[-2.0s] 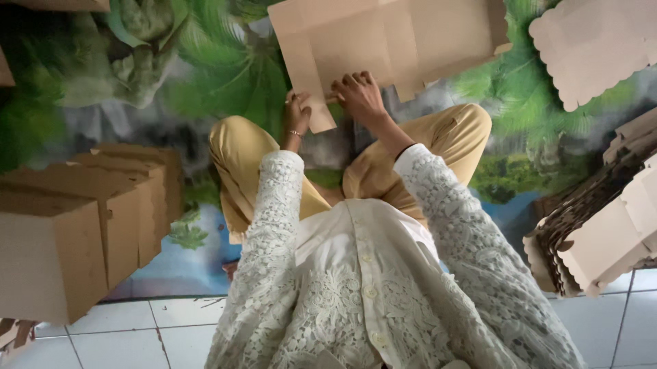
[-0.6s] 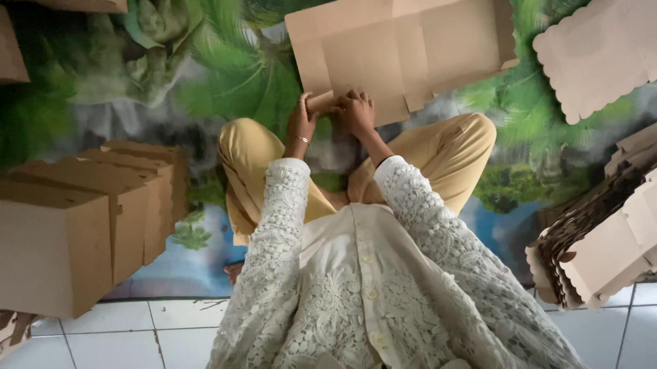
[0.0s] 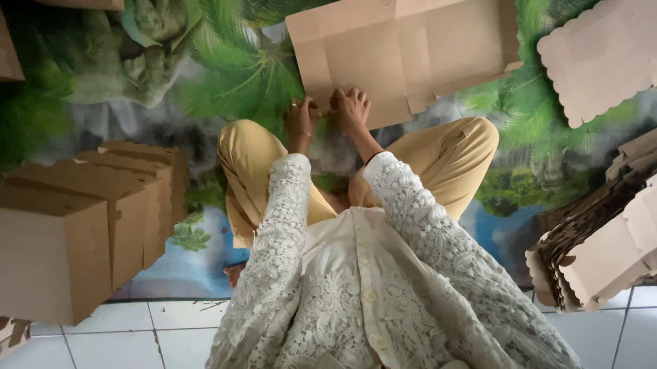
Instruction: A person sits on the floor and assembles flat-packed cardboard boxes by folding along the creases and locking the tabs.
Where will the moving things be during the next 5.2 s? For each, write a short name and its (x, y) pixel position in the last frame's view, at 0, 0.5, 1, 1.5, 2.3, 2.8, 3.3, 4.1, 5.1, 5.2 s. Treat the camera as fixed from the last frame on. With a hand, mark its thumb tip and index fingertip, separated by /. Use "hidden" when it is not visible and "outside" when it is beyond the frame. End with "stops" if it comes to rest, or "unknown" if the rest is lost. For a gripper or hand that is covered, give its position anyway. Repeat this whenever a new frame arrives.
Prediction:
brown die-cut cardboard box blank: (402, 55) (400, 57) (400, 58) (403, 57) (403, 82) (353, 64) (363, 62) (362, 70) (375, 62) (375, 60)
left hand: (317, 115)/(313, 108) (318, 116)/(308, 101) (314, 117)/(308, 111) (307, 99)/(292, 95) (307, 76)/(300, 76) (303, 107)/(289, 110) (315, 119)/(305, 120) (311, 122)/(308, 118) (330, 116)/(332, 115) (331, 116)/(332, 114)
right hand: (330, 112)/(337, 102) (333, 108)/(335, 97) (332, 111)/(336, 92) (327, 118)/(318, 101) (352, 175)/(346, 172) (336, 131)/(327, 116) (330, 125)/(312, 112) (357, 152)/(351, 125) (349, 107)/(352, 108) (347, 109)/(350, 110)

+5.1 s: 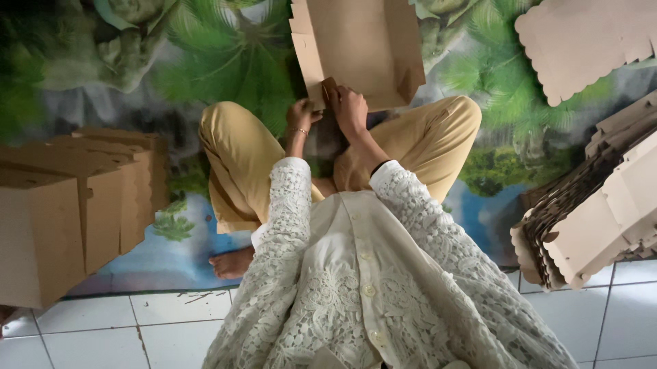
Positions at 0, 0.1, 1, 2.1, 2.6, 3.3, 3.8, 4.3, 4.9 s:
left hand: (313, 100)/(316, 100) (315, 100)/(315, 99) (319, 97)/(321, 98) (357, 77)/(338, 67) (352, 91)/(344, 89) (351, 99)/(348, 96) (329, 72)/(310, 46) (330, 105)/(331, 110) (339, 106)/(336, 115)
right hand: (332, 89)/(335, 91) (330, 91)/(333, 92) (329, 91)/(330, 95) (375, 81)/(373, 89) (371, 88)/(367, 86) (365, 99)/(363, 94) (366, 90)/(370, 94) (346, 103)/(346, 102) (350, 98)/(349, 101)

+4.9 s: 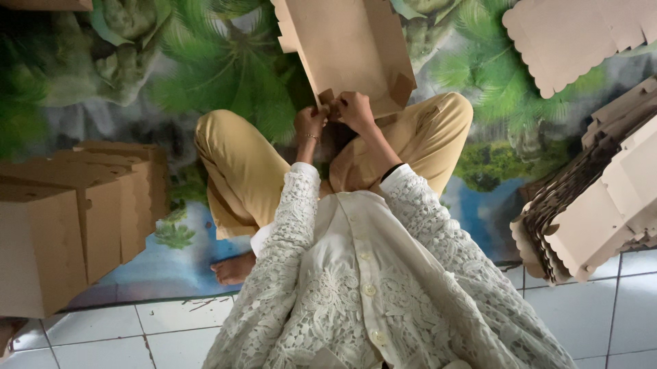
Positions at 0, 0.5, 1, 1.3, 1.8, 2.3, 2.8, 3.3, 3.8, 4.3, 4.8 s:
brown die-cut cardboard box blank: (344, 48) (342, 48) (343, 48) (344, 47) (342, 47) (341, 48) (337, 49) (327, 58) (321, 57) (311, 57) (309, 54)
left hand: (327, 108)/(325, 117) (327, 108)/(323, 115) (325, 109)/(323, 112) (323, 108)/(320, 112) (321, 105)/(320, 109) (321, 105)/(316, 112) (322, 115)/(315, 118) (298, 119)/(293, 123) (336, 110)/(324, 107) (348, 109)/(328, 107) (321, 101)/(318, 110)
right hand: (338, 100)/(336, 103) (338, 103)/(335, 104) (337, 96)/(334, 96) (334, 103)/(332, 100) (328, 105)/(327, 102) (323, 111)/(321, 104) (326, 112)/(325, 110) (395, 82)/(390, 77) (377, 112)/(378, 111) (358, 107)/(359, 107) (342, 104)/(343, 92)

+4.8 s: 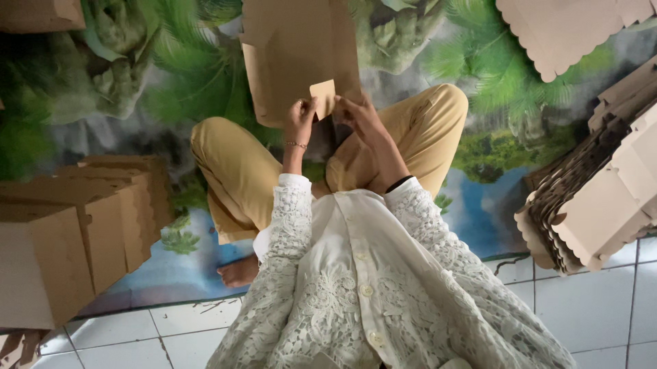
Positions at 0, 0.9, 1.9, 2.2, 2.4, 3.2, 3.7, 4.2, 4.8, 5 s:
left hand: (315, 99)/(314, 107) (316, 97)/(308, 105) (321, 105)/(314, 102) (321, 103)/(319, 103) (327, 107)/(321, 106) (329, 112)/(327, 109) (334, 113)/(331, 109) stops
right hand: (338, 100)/(339, 87) (317, 106)/(330, 100) (325, 98)/(329, 79) (347, 98)/(359, 95) (343, 106)/(346, 106) (338, 105)/(343, 111) (343, 111)/(343, 111) (335, 112)/(337, 115) stops

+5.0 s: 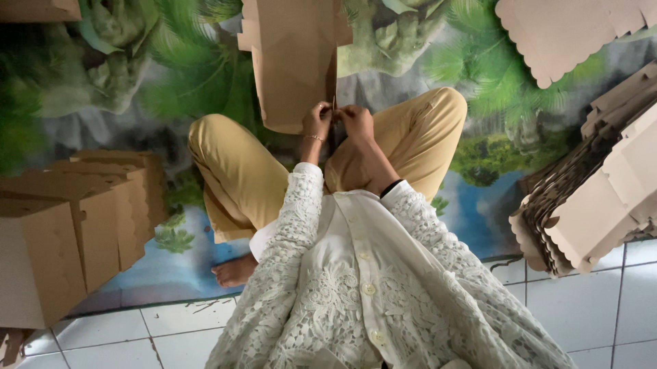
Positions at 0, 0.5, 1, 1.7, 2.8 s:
left hand: (332, 110)/(331, 104) (331, 118)/(330, 109) (288, 114)/(289, 111) (284, 129)/(284, 128) (341, 82)/(307, 75)
right hand: (336, 111)/(336, 110) (347, 106)/(345, 112) (357, 107)/(343, 110) (358, 104)/(343, 109) (328, 93)/(333, 90)

